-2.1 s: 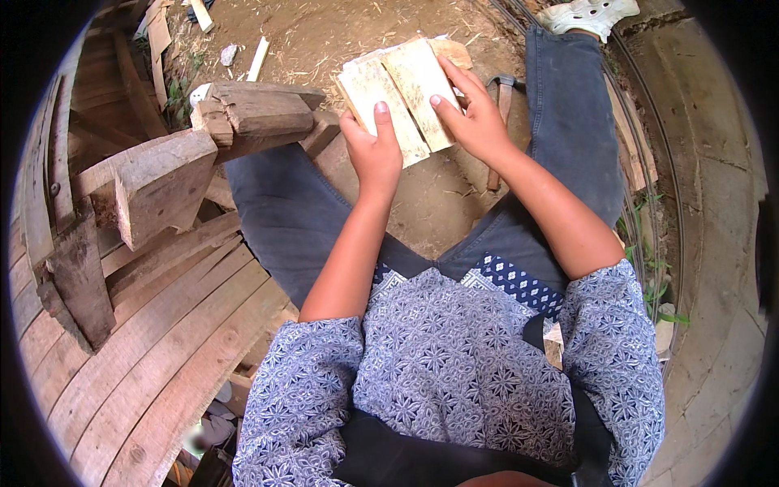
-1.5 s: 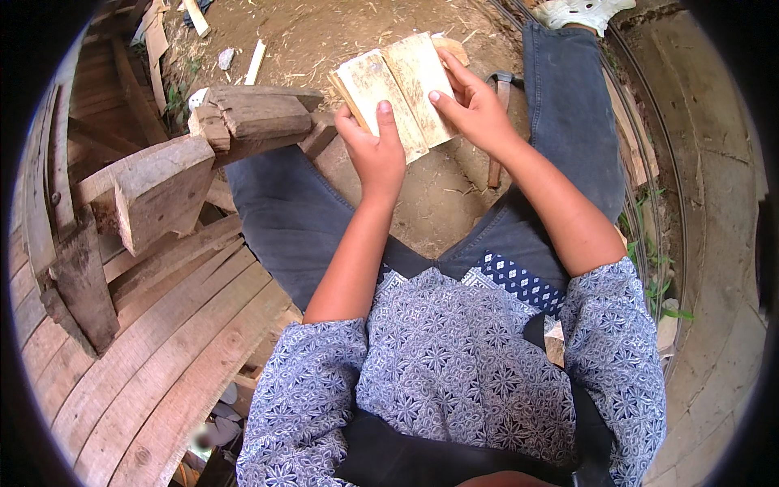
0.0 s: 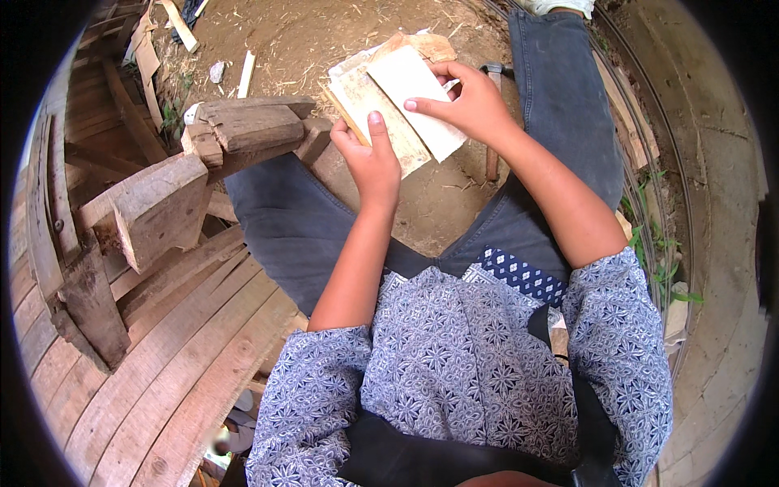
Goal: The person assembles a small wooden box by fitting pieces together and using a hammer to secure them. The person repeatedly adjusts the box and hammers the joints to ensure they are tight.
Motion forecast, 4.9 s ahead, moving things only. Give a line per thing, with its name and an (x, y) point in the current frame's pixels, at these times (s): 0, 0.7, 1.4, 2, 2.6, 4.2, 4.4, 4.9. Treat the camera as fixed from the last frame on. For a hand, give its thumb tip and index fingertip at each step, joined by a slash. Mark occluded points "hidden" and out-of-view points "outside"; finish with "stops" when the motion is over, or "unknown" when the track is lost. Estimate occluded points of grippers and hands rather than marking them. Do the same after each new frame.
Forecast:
small wooden box frame: (375, 119) (360, 113) (409, 128) (407, 127) (370, 103) (375, 116) (365, 117) (349, 114)
short pale wooden plank: (415, 101) (426, 63) (457, 137) (456, 126) (418, 89) (418, 94) (405, 87) (378, 81)
left hand: (370, 114)/(354, 113) (335, 115)/(329, 116) (412, 123)/(391, 116) (435, 140)/(389, 120) (404, 110)/(341, 100) (391, 113)/(362, 106) (374, 111)/(353, 106) (361, 112)/(329, 111)
right hand: (410, 105)/(429, 74) (474, 69)/(465, 18) (434, 79)/(446, 65) (442, 42)/(450, 36) (425, 81)/(422, 57) (420, 93)/(428, 61) (420, 101)/(429, 76) (416, 103)/(420, 76)

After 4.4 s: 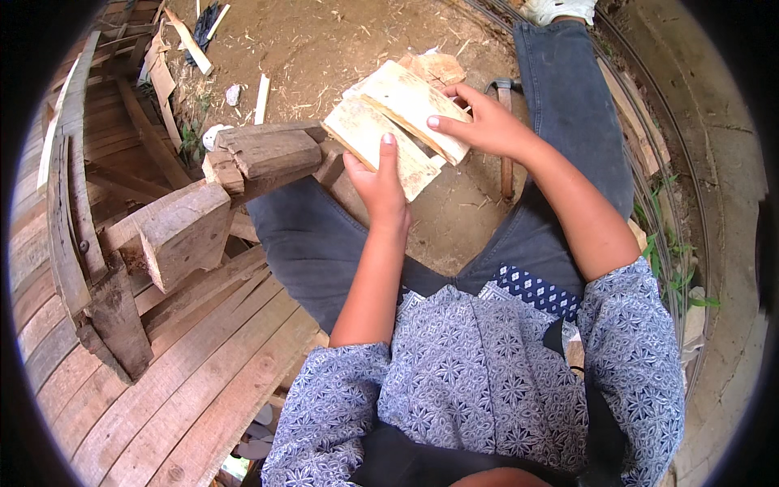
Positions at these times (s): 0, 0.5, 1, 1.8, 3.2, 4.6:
small wooden box frame: (380, 141) (363, 139) (359, 138) (403, 135) (405, 145) (400, 131)
short pale wooden plank: (416, 110) (390, 105) (399, 97) (453, 112) (441, 125) (436, 122)
left hand: (388, 136)/(367, 131) (375, 137)/(344, 135) (371, 136)/(340, 133) (402, 135)/(397, 121) (422, 140)/(408, 124) (418, 135)/(392, 122)
right hand: (432, 123)/(439, 97) (428, 125)/(430, 97) (438, 116)/(438, 98) (445, 73)/(441, 52) (424, 109)/(437, 69) (431, 121)/(445, 80)

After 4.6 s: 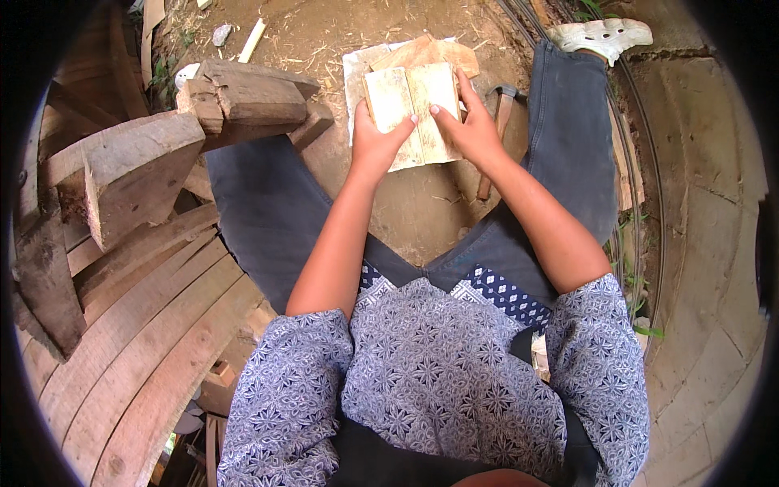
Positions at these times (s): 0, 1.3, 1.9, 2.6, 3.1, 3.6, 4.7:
small wooden box frame: (396, 110) (419, 61) (419, 61) (388, 70) (402, 65) (401, 66) (418, 60)
short pale wooden plank: (436, 110) (423, 92) (424, 89) (399, 93) (409, 91) (410, 93) (427, 90)
left hand: (414, 118)/(388, 98) (395, 85)/(411, 28) (380, 68)/(391, 38) (380, 103)/(368, 92) (358, 101)/(348, 91) (349, 103)/(340, 97) (409, 108)/(412, 78)
right hand: (432, 108)/(457, 71) (411, 99)/(448, 82) (429, 91)/(437, 75) (452, 88)/(459, 67) (432, 93)/(444, 74) (425, 92)/(437, 76) (416, 92)/(433, 83)

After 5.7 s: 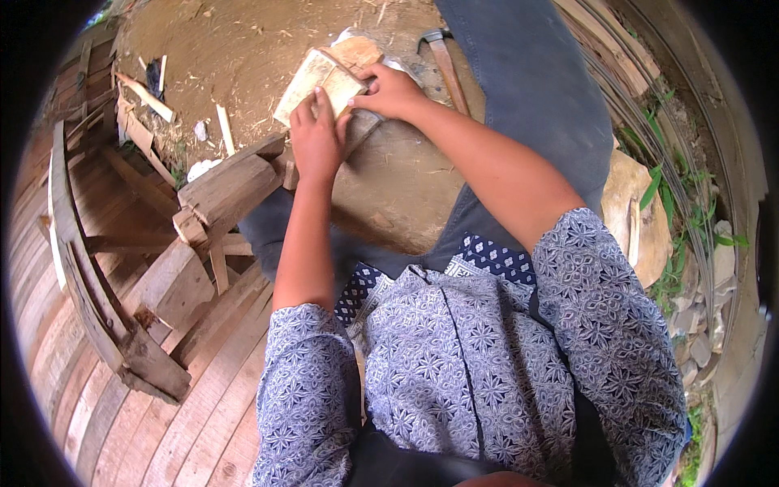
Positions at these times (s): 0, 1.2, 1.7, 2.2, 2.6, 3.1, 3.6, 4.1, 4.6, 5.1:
left hand: (347, 115)/(322, 86) (253, 373)/(248, 365) (104, 332)/(99, 326) (111, 307)/(108, 294) (107, 309)/(105, 304) (112, 322)/(107, 311) (167, 400)/(161, 388) (333, 81)/(330, 81) stops
right hand: (346, 106)/(362, 79) (381, 66)/(389, 53) (435, 37)/(447, 41) (452, 47)/(461, 51) (452, 44)/(460, 49) (453, 49)/(463, 53) (450, 67)/(456, 65) (435, 71)/(447, 56) stops

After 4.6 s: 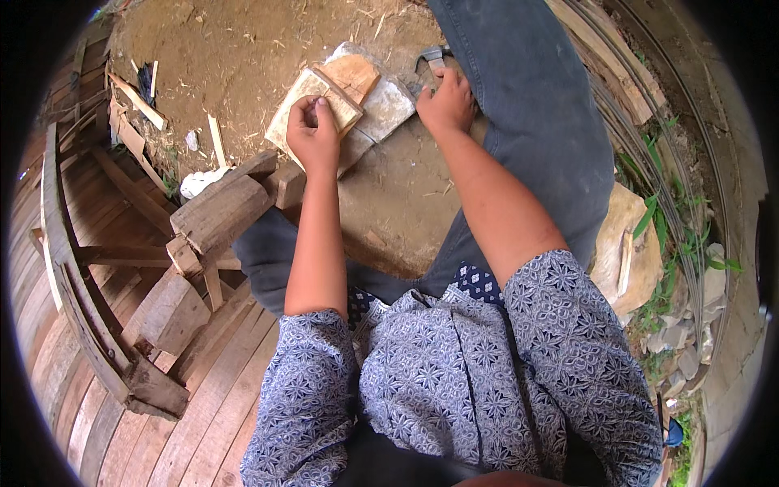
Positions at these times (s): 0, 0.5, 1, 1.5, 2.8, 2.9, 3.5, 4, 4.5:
claw hammer with wooden handle: (443, 83) (443, 83) (443, 83) (448, 83) (305, 170) (299, 172) (318, 165) (319, 169) (295, 170)
small metal nail: (318, 100) (319, 100) (322, 100) (329, 94) (341, 86) stops
left hand: (322, 100)/(321, 98) (323, 99)/(322, 97) (326, 100)/(325, 99) (334, 98)/(329, 94) (343, 91)/(340, 86) stops
right hand: (428, 89)/(443, 72) (428, 89)/(443, 72) (428, 90)/(444, 71) (447, 84)/(462, 73) (347, 135)/(340, 97) (345, 140)/(338, 99) (356, 135)/(351, 97) (352, 135)/(349, 97) (338, 138)/(332, 97)

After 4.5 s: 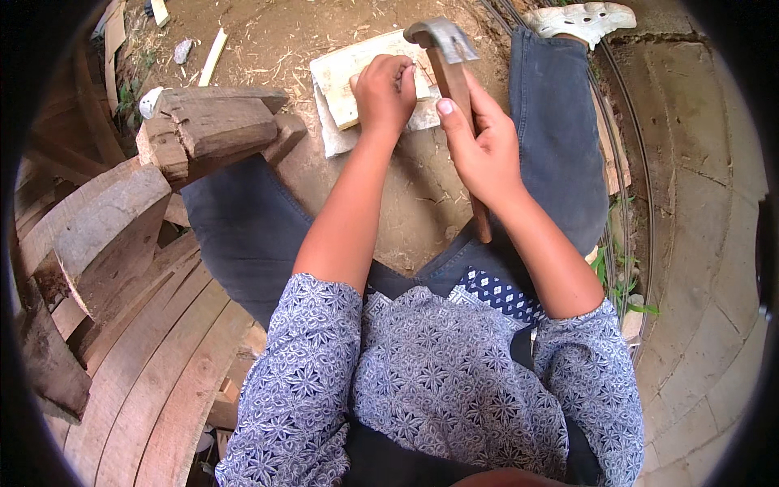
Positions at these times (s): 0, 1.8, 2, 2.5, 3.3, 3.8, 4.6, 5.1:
small wooden box frame: (355, 69) (368, 58) (368, 61) (359, 63) (368, 62) (371, 64) (375, 67) (379, 65)
claw hammer with wooden handle: (459, 105) (487, 122) (522, 116) (509, 115) (477, 121) (453, 84) (456, 74) (467, 83)
left hand: (410, 70)/(409, 66) (402, 108)/(394, 58) (398, 109)/(395, 62) (384, 111)/(385, 60) (404, 111)/(401, 67) unknown
right hand: (439, 105)/(444, 68) (474, 94)/(472, 71) (517, 77)/(501, 68) (504, 77)/(490, 71) (462, 98)/(461, 78) (416, 68)/(447, 52) (415, 56)/(433, 45) (431, 53)/(442, 52)

